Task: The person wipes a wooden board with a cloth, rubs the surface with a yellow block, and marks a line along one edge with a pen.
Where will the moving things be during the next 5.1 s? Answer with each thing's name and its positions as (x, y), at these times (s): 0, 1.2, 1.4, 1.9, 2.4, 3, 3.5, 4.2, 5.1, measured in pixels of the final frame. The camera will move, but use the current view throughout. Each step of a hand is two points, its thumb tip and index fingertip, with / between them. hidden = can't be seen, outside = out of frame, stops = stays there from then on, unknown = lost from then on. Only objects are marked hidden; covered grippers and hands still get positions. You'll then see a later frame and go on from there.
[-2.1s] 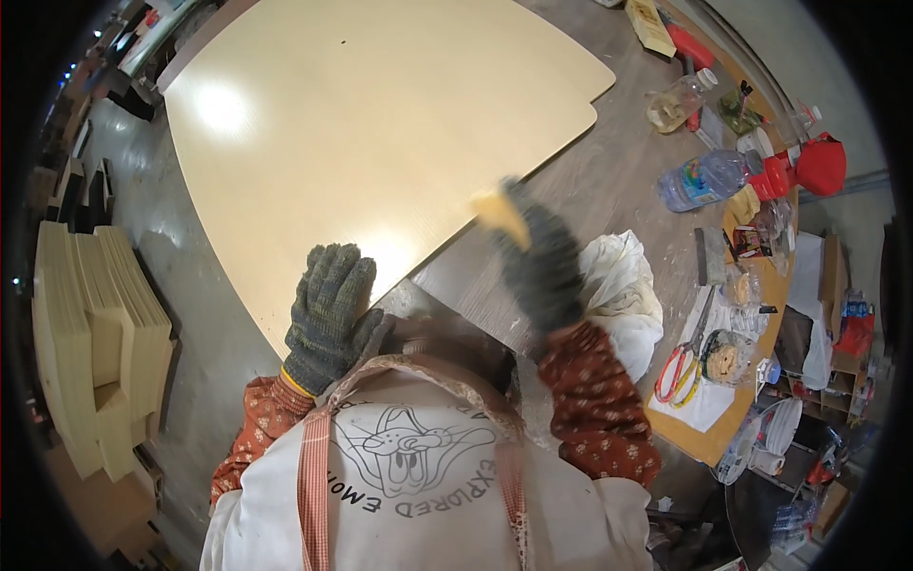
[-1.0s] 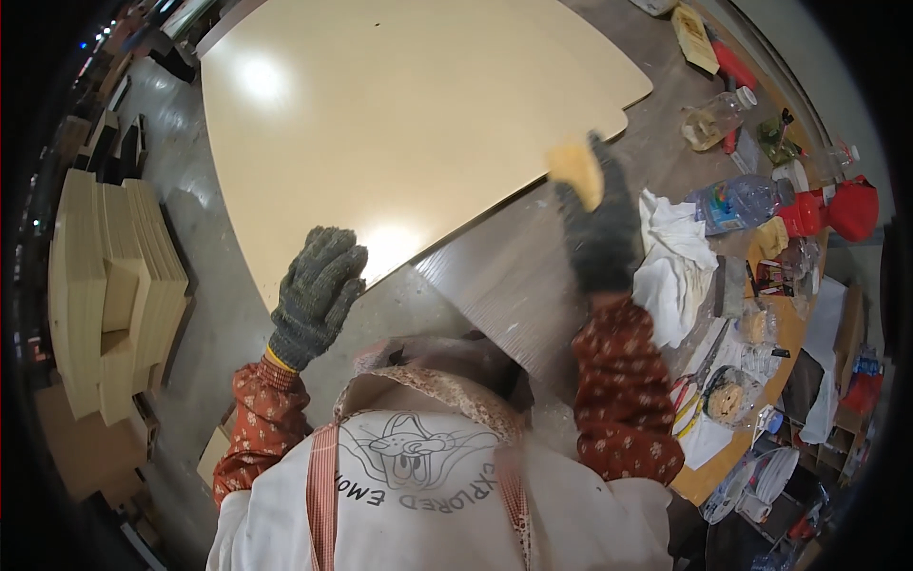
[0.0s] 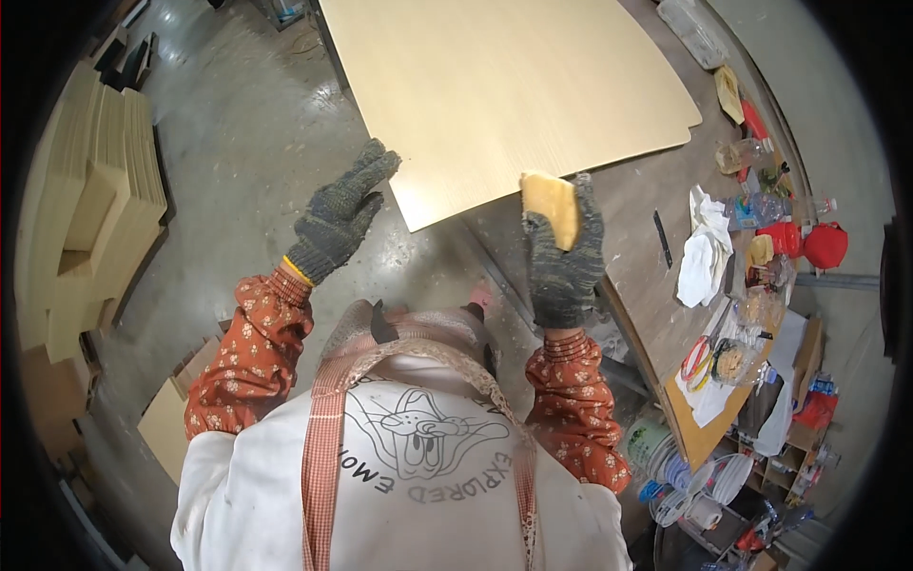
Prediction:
large light wooden board: (492, 79) (485, 73) (482, 74) (495, 73) (505, 74) (497, 85) (507, 81) (514, 81) (514, 81)
yellow sanding block: (551, 206) (726, 323) (739, 335) stops
white cloth: (705, 247) (705, 247) (699, 241) (703, 157) (465, 237) (460, 229) (475, 240) (371, 282) (440, 132)
left hand: (375, 198)/(394, 160) (347, 177)/(350, 147) (334, 162)/(339, 148) (348, 153)/(350, 147) (348, 164)/(358, 146) (391, 147)/(393, 135) (394, 154)/(403, 138) (347, 218)/(360, 214) (294, 341)/(298, 339)
right hand: (541, 217)/(570, 187) (720, 309)/(756, 301) (703, 248)/(737, 236) (724, 138)/(730, 126) (506, 221)/(493, 196) (488, 231)/(487, 200) (488, 229)/(499, 194) (411, 266)/(402, 225) (433, 126)/(429, 92)

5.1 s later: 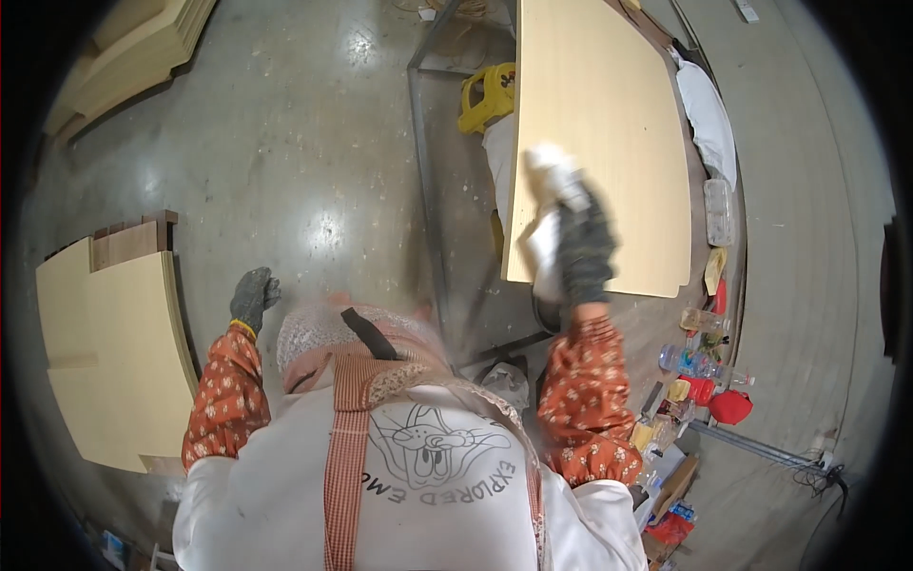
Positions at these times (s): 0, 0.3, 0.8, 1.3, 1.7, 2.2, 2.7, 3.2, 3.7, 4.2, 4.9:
yellow sanding block: (641, 435) (641, 435) (641, 435) (637, 424) (626, 429) (642, 429) (523, 309) (536, 287) (558, 284) (558, 285) (596, 281)
white cloth: (549, 200) (400, 317) (419, 277) (354, 281) (375, 287) (390, 299) (399, 307) (392, 304) (394, 304) (388, 302) (408, 285)
left hand: (263, 274)/(265, 273) (250, 312)/(255, 309) (370, 322)/(378, 285) (366, 266)/(369, 253) (386, 274)/(391, 265) (396, 301)/(405, 278) (412, 288)/(406, 270) (399, 283)/(396, 268) (387, 263)/(390, 256) (373, 266)/(389, 252) (414, 268)/(409, 247)
right hand: (573, 207)/(583, 182) (423, 334)/(414, 297) (416, 325)/(437, 285) (637, 423)/(651, 419) (633, 437)/(653, 428) (648, 431)/(669, 426) (535, 334)/(549, 314) (550, 307)/(558, 301) (561, 304)/(579, 283) (565, 306)/(569, 293) (599, 295)/(613, 282)

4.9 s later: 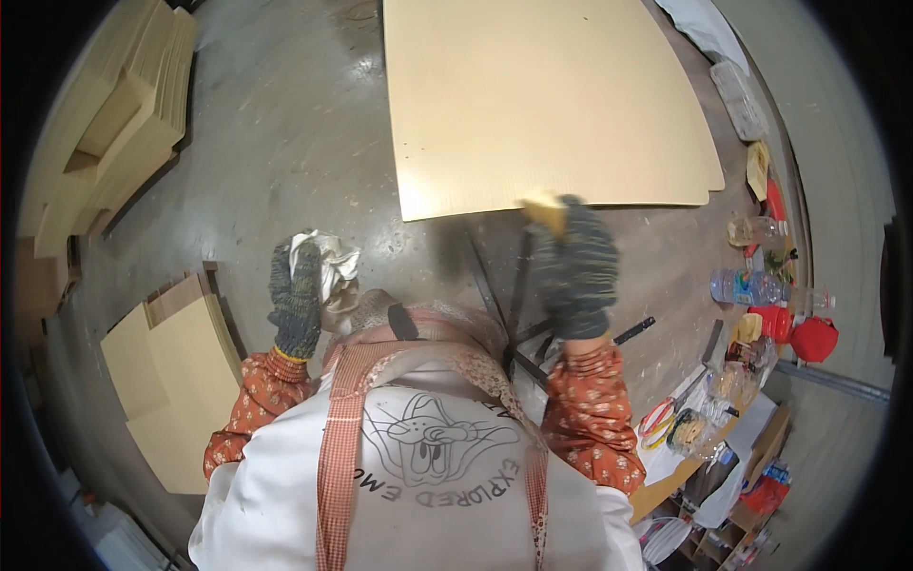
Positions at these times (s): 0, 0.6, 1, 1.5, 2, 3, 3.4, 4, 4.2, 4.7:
yellow sanding block: (544, 211) (644, 180) (670, 296) (716, 379) (701, 377) (686, 218) (714, 221) (717, 334) (707, 401) (710, 379)
white cloth: (332, 268) (468, 158) (317, 202) (357, 219) (539, 161) (558, 140) (582, 143) (652, 153) (691, 155) (591, 148)
left hand: (313, 252)/(310, 234) (508, 240)/(533, 212) (326, 224)/(335, 197) (361, 240)/(381, 217) (550, 224)/(578, 206) (544, 149)/(572, 131) (567, 171)/(596, 149) (654, 233)/(676, 233) (697, 228)/(705, 227) (593, 232)/(615, 229)
right hand: (539, 228)/(559, 205) (624, 183)/(640, 172) (648, 306)/(672, 300) (701, 389)/(720, 387) (681, 377)/(702, 381) (679, 232)/(689, 211) (706, 239)/(717, 210) (723, 335)/(739, 329) (718, 391)/(736, 395) (710, 374)/(732, 378)

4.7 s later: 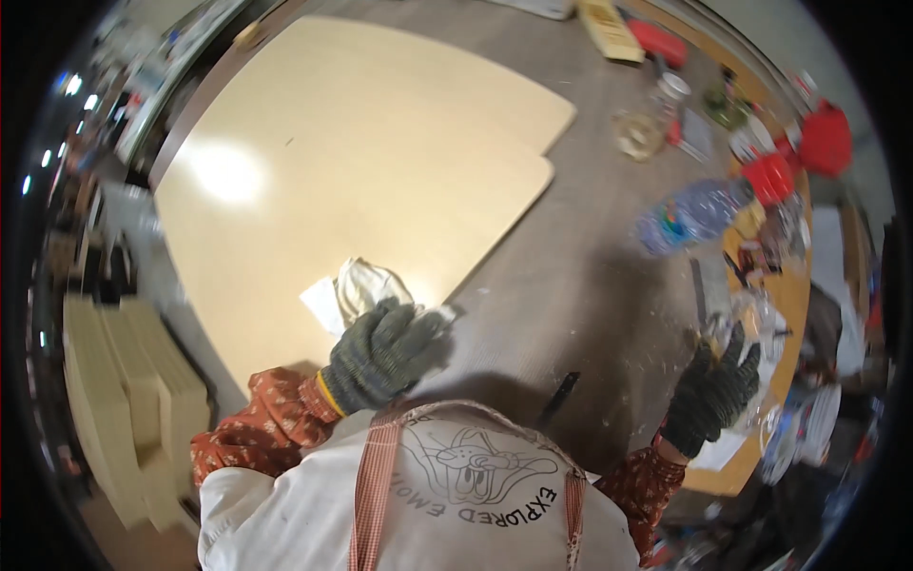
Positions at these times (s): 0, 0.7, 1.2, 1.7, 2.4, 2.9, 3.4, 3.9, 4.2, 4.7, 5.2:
large light wooden board: (342, 186) (342, 186) (342, 186) (322, 156) (306, 159) (315, 144) (315, 144) (315, 144) (315, 144) (307, 137) (305, 147)
yellow sanding block: (718, 337) hidden hidden (556, 404) stops
white cloth: (359, 294) (251, 415) (247, 345) (245, 294) (228, 272) (228, 261) (219, 329) (224, 322) (201, 266) (197, 150) (198, 151)
left hand: (433, 352)/(442, 339) (295, 415)/(283, 396) (282, 365)/(281, 348) (280, 310)/(279, 291) (264, 267)/(261, 239) (235, 265)/(218, 249) (191, 311)/(198, 306) (203, 294)/(203, 290) (187, 244)/(189, 240) (190, 133)/(187, 134) (202, 129)/(205, 122)
right hand: (707, 343)/(741, 326) (332, 377)/(305, 338) (272, 378)/(260, 338) (285, 354)/(283, 316) (346, 321)/(341, 279) (493, 259)/(529, 231) (663, 180)/(725, 193) (651, 197)/(704, 194) (604, 237)/(643, 209) (257, 292)/(272, 250) (275, 295)/(290, 254)

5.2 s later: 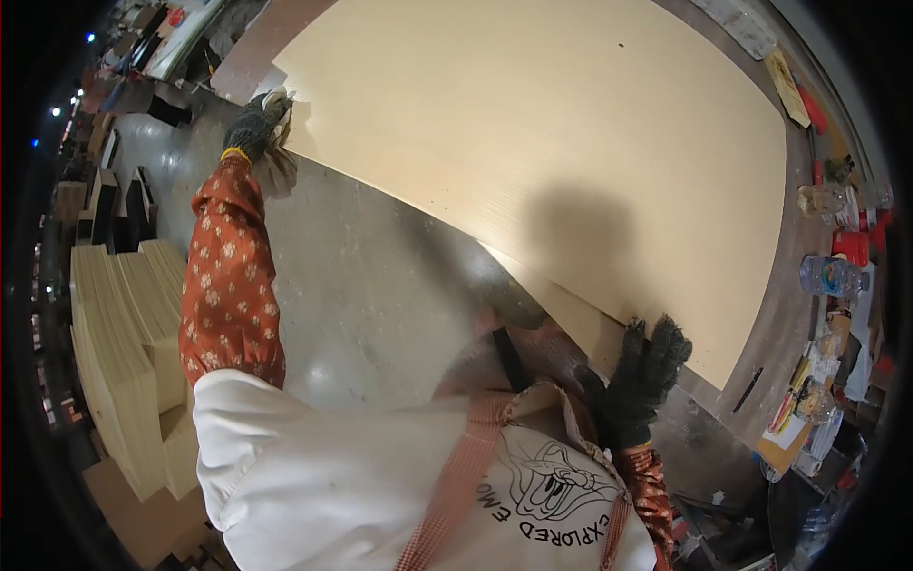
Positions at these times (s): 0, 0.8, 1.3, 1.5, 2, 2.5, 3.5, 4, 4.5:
large light wooden board: (549, 150) (572, 154) (560, 150) (560, 148) (563, 183) (579, 163) (626, 171) (658, 191) (658, 191)
white cloth: (278, 140) (277, 194) (269, 187) (274, 187) (270, 175) (281, 149) (457, 220) (541, 330) (631, 418)
thin black blade tool: (747, 390) (747, 390) (747, 390) (747, 390) (747, 390) (747, 390) (747, 390) (730, 385) (672, 428)
left hand: (286, 103)/(284, 94) (275, 149)/(270, 142) (266, 165)/(262, 157) (269, 163)/(261, 155) (270, 155)/(264, 147) (295, 143)/(284, 133) (464, 219)/(464, 193) (544, 321)/(549, 293) (646, 431)/(644, 411)
right hand: (591, 361)/(640, 319) (751, 251)/(790, 255) (752, 236)/(782, 239) (755, 228)/(781, 228) (745, 293)/(775, 298) (744, 277)/(774, 295) (693, 405)/(721, 386) (711, 413)/(719, 401) (680, 428)/(682, 414)

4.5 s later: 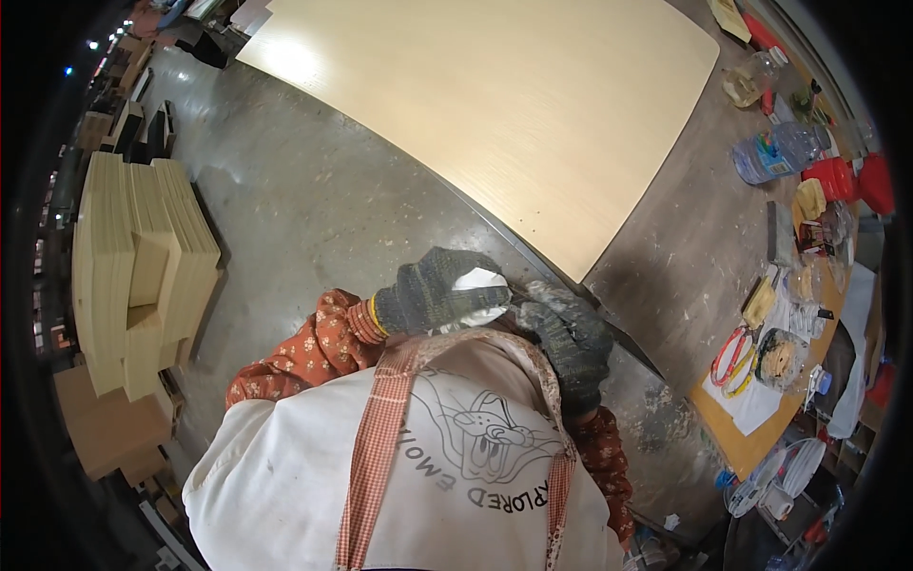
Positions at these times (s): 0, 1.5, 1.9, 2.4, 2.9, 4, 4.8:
white cloth: (479, 285) (379, 291) (366, 268) (340, 247) (326, 233) (312, 233) (303, 254)
thin black blade tool: (519, 293) (476, 188) (450, 164) (375, 118) (334, 100) (319, 86) (307, 86)
left hand: (500, 306)/(502, 286) (387, 274)/(388, 263) (370, 252)/(372, 244) (342, 229)/(346, 223) (327, 214)/(330, 210) (310, 219)/(311, 205) (299, 236)/(299, 230)
right hand: (547, 311)/(547, 291) (517, 206)/(503, 186) (485, 180)/(461, 151) (396, 126)/(392, 107) (344, 109)/(347, 88) (328, 92)/(332, 77) (310, 90)/(313, 80)

